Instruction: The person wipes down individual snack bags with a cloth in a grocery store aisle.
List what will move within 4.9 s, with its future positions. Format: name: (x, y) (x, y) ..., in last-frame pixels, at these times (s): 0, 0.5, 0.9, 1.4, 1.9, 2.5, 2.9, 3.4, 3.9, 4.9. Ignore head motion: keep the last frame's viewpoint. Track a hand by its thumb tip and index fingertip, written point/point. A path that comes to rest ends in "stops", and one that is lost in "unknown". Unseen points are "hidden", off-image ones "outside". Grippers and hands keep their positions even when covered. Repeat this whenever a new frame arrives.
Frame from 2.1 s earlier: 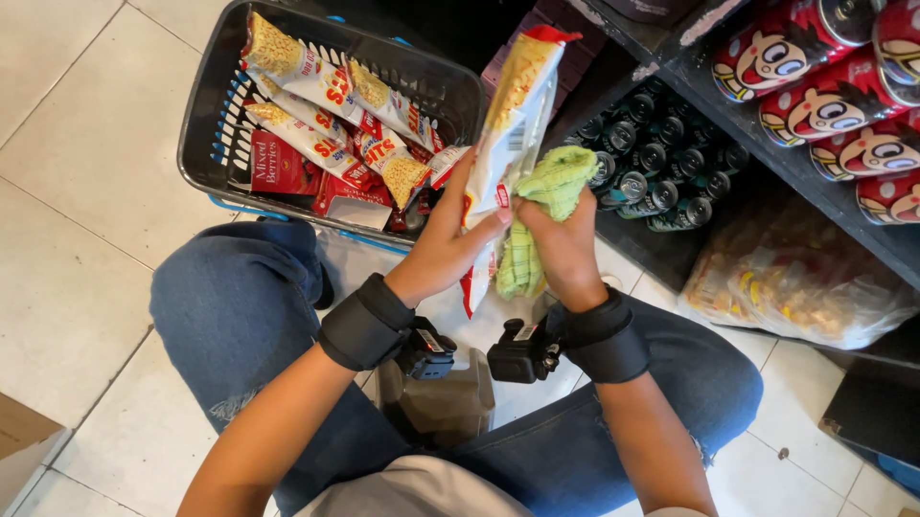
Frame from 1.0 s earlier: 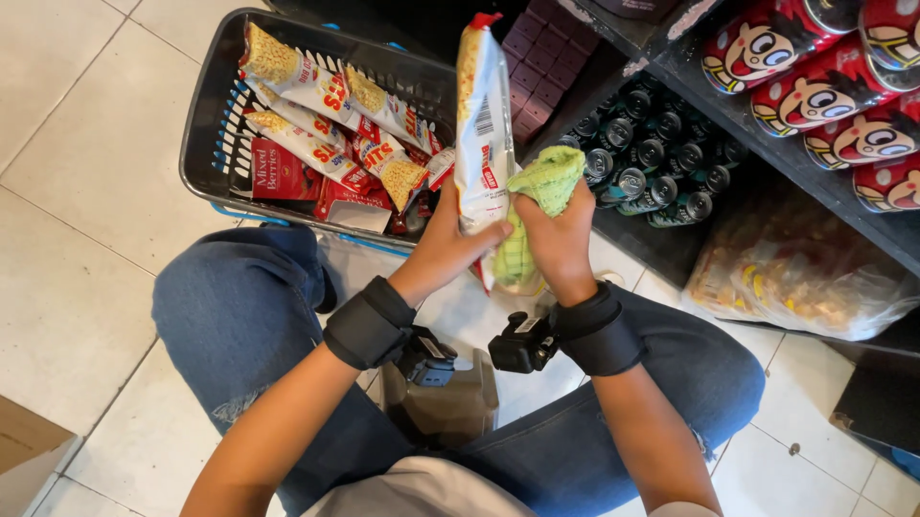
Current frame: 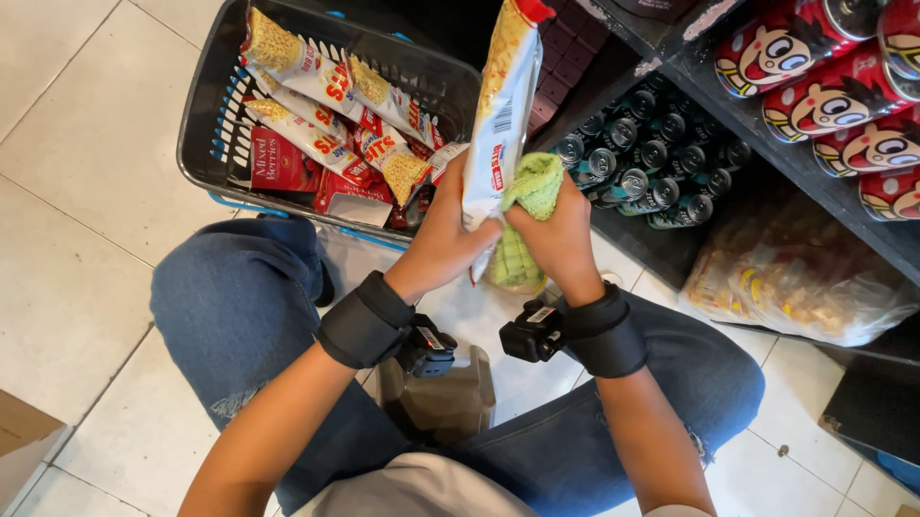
green cleaning cloth: (526, 204) (569, 186) (585, 189) (556, 164) (523, 151) (552, 177) (565, 167) (541, 211) (542, 190) (551, 184)
Clover Bits snack bag: (502, 126) (495, 132) (480, 139) (468, 130) (441, 127) (436, 123) (469, 133) (486, 138) (479, 138) (491, 139)
left hand: (496, 223)/(483, 146) (493, 216)/(461, 158) (477, 198)/(501, 179) (476, 201)/(486, 171) (458, 185)/(471, 152) (452, 178)/(464, 143) (466, 194)/(491, 162) (471, 210)/(491, 182) (468, 201)/(489, 177) (480, 201)/(491, 186)
right hand: (511, 205)/(520, 171) (585, 161)/(595, 142) (646, 153)/(604, 130) (613, 164)/(576, 126) (525, 194)/(531, 165) (600, 154)/(602, 153) (610, 199)/(600, 165) (579, 165)/(566, 163) (529, 217)/(533, 152) (567, 179)/(588, 145)

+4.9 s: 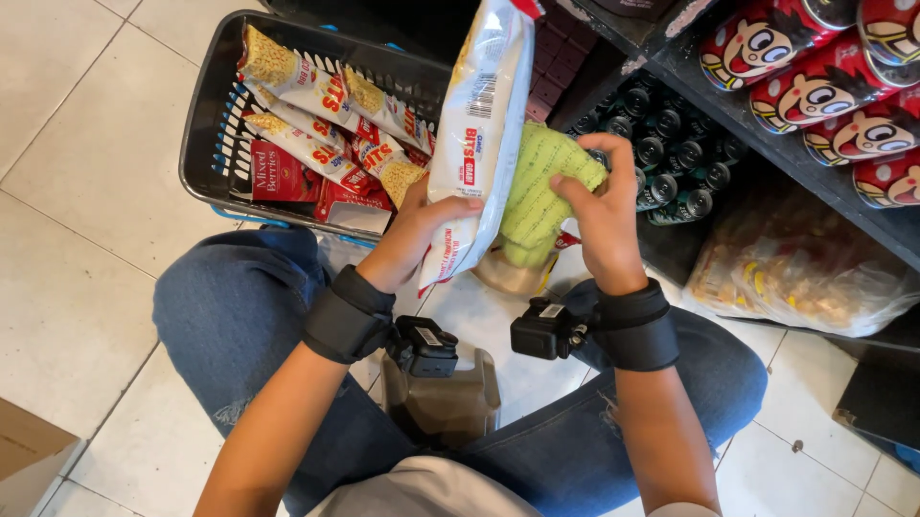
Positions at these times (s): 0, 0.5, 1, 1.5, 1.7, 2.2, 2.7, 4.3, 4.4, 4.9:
green cleaning cloth: (543, 184) (540, 195) (551, 185) (548, 185) (551, 187) (531, 194) (508, 211) hidden hidden (529, 244)
Clover Bits snack bag: (482, 141) (485, 141) (481, 141) (493, 148) (495, 147) (474, 142) (481, 141) (537, 180) (539, 175) (528, 171)
left hand: (473, 203)/(484, 187) (463, 205)/(488, 178) (467, 208)/(488, 173) (475, 211)/(493, 183) (474, 212)/(492, 188) (464, 199)/(475, 181) (474, 199)/(461, 165) outside/(484, 474) (460, 438)/(467, 383) (493, 264)/(474, 206)
right hand: (559, 178)/(578, 144) (551, 179)/(584, 171) (544, 201)/(553, 149) (558, 188)/(584, 151) (534, 208)/(555, 140) (545, 201)/(554, 182) (524, 203)/(528, 173) (544, 201)/(562, 160) (549, 196)/(565, 156) (523, 196)/(539, 148)

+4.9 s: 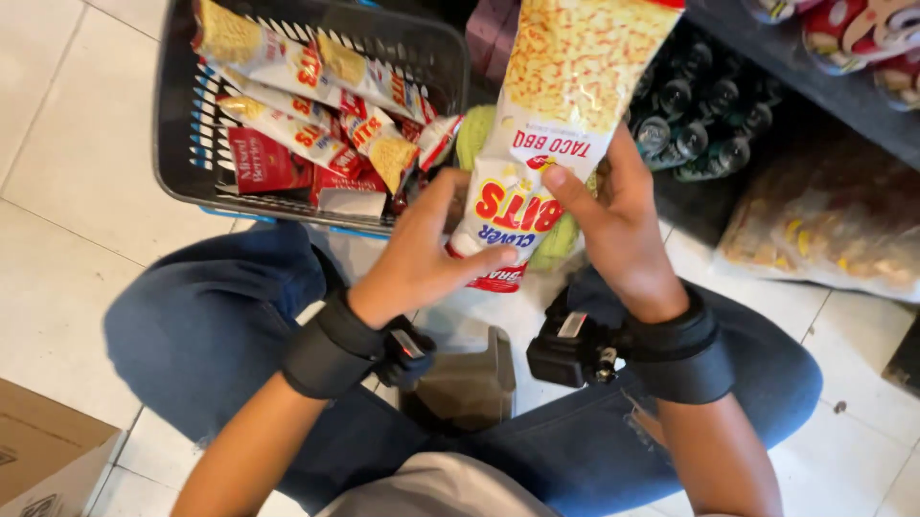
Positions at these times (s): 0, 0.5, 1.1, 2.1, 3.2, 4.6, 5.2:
green cleaning cloth: (553, 230) (504, 153) (500, 152) (486, 206) (563, 209) (509, 211) (502, 199)
Clover Bits snack bag: (549, 144) (458, 95) (391, 58) (338, 101) (529, 242) (500, 239) (489, 233)
left hand: (513, 255)/(488, 187) (493, 211)/(453, 138) (454, 157)/(401, 101) (451, 159)/(440, 136) (540, 273)/(540, 200) (481, 224)/(482, 218) (482, 218)/(484, 198)
right hand: (545, 174)/(562, 114) (490, 245)/(500, 182) (489, 206)/(494, 130) (493, 198)/(510, 172) (574, 269)/(554, 246) (518, 244)/(499, 235) (517, 234)/(494, 223)

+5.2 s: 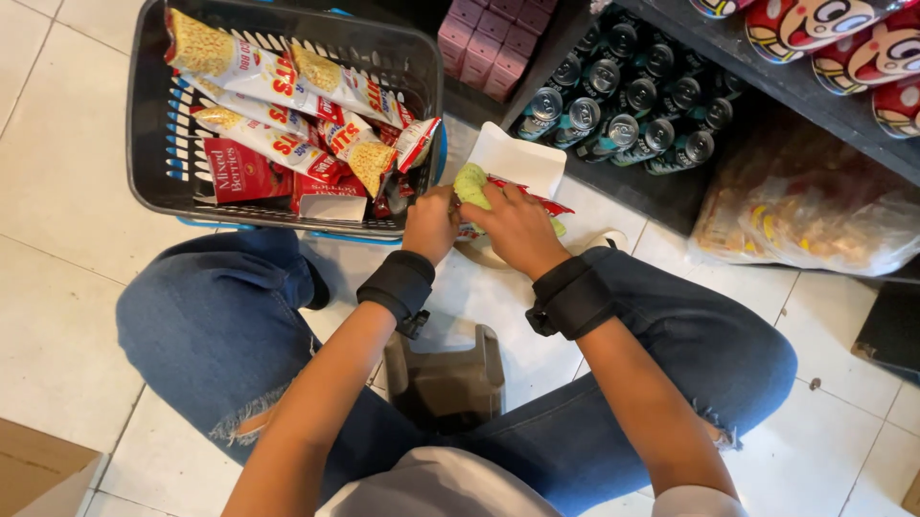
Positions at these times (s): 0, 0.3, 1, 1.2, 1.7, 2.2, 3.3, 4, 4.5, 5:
green cleaning cloth: (474, 188) (452, 173) (481, 166) (485, 166) (489, 152) (432, 136) (480, 147) (485, 164) (497, 157) (487, 172)
Clover Bits snack bag: (415, 142) (415, 142) (415, 142) (415, 142) (414, 150) (395, 127) (437, 177) (439, 182) (442, 187) (454, 204)
left hand: (457, 210)/(458, 190) (435, 199)/(429, 177) (428, 211)/(411, 181) (429, 207)/(415, 187) (427, 205)/(413, 182) (395, 141)/(374, 127) (421, 151)/(453, 132) (425, 158)/(458, 163) (437, 172)/(456, 155) (454, 202)/(451, 196)
right hand: (491, 222)/(468, 212) (465, 210)/(443, 200) (485, 207)/(474, 198) (485, 203)/(480, 199) (482, 193)/(479, 185) (416, 173)/(447, 105) (485, 167)/(518, 125) (486, 185)/(513, 163) (492, 183)/(517, 157) (463, 200)/(501, 127)

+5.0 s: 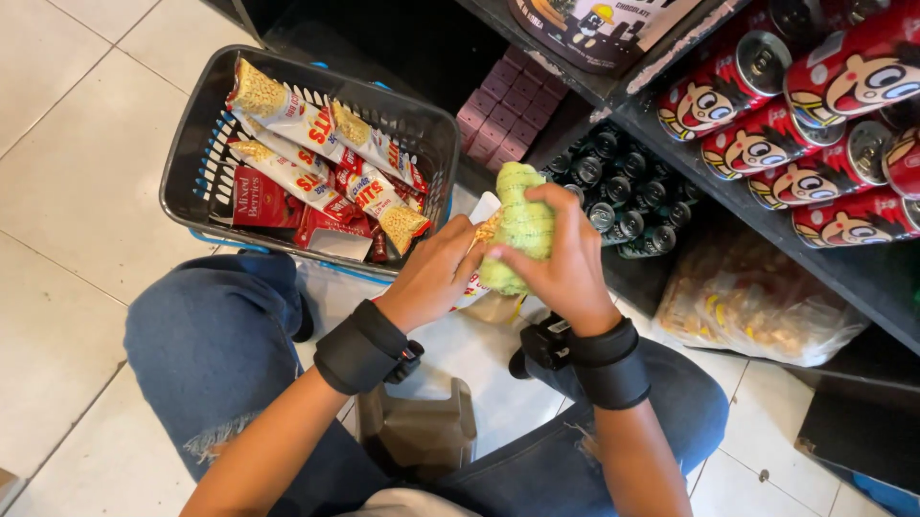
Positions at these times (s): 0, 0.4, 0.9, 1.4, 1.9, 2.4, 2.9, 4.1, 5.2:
green cleaning cloth: (519, 227) (573, 205) (513, 214) (471, 236) (439, 250) (505, 224) (555, 228) (523, 289) (547, 282)
Clover Bits snack bag: (479, 251) (515, 254) (486, 197) (449, 181) (369, 159) (386, 183) (437, 196) (487, 338) (509, 356)
left hand: (482, 249)/(478, 244) (524, 297)/(510, 207) (481, 239)/(471, 183) (447, 223)/(431, 177) (366, 189)/(350, 161) (395, 197)/(386, 167) (350, 183)/(367, 166) (513, 302)/(519, 252) (538, 340)/(537, 268)
right hand: (494, 248)/(537, 193) (581, 186)/(601, 173) (507, 221)/(544, 187) (470, 243)/(495, 207) (443, 279)/(462, 240) (499, 238)/(536, 209) (545, 236)/(592, 210) (542, 311)/(545, 265) (564, 296)/(559, 257)

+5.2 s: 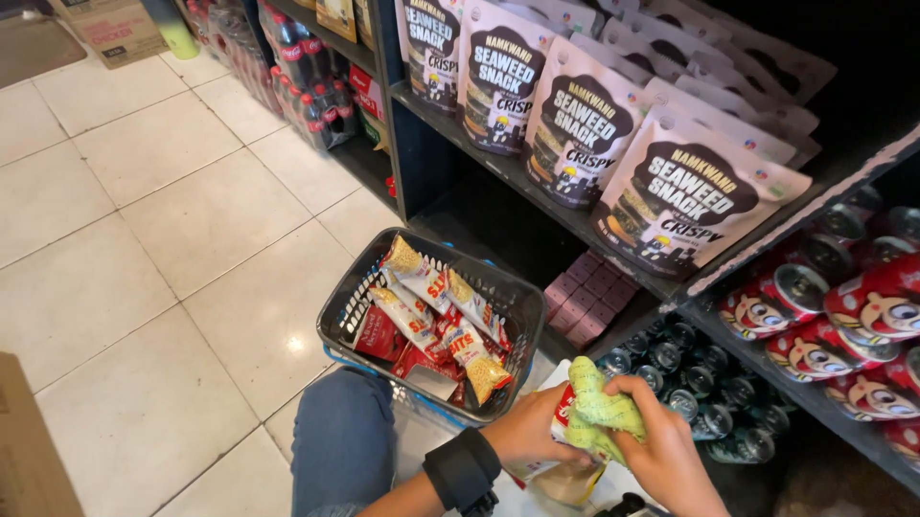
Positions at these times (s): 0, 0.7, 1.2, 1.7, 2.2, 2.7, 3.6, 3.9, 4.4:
green cleaning cloth: (599, 411) (600, 414) (582, 435) (567, 439) (541, 378) (524, 367) (562, 372) (531, 373) (424, 394)
Clover Bits snack bag: (561, 424) (601, 435) (579, 434) (570, 418) (563, 429) stops
black plastic shopping basket: (431, 323) (431, 323) (431, 323) (431, 323) (457, 303) (436, 331) (420, 347) (423, 374) (428, 387)
left hand: (587, 466)/(592, 398) (574, 427)/(586, 406) (555, 433)/(563, 419) (541, 432)/(549, 419) (514, 403)/(507, 384) (510, 429)/(505, 432) (474, 414)/(470, 412) (505, 420)/(486, 407) (378, 375)/(366, 367)
right hand: (614, 428)/(612, 389) (631, 440)/(617, 402) (605, 459)/(595, 430) (587, 451)/(578, 422) (567, 402)/(559, 379) (546, 390)/(539, 365) (583, 397)/(581, 370) (547, 397)/(549, 367) (424, 392)/(441, 371)

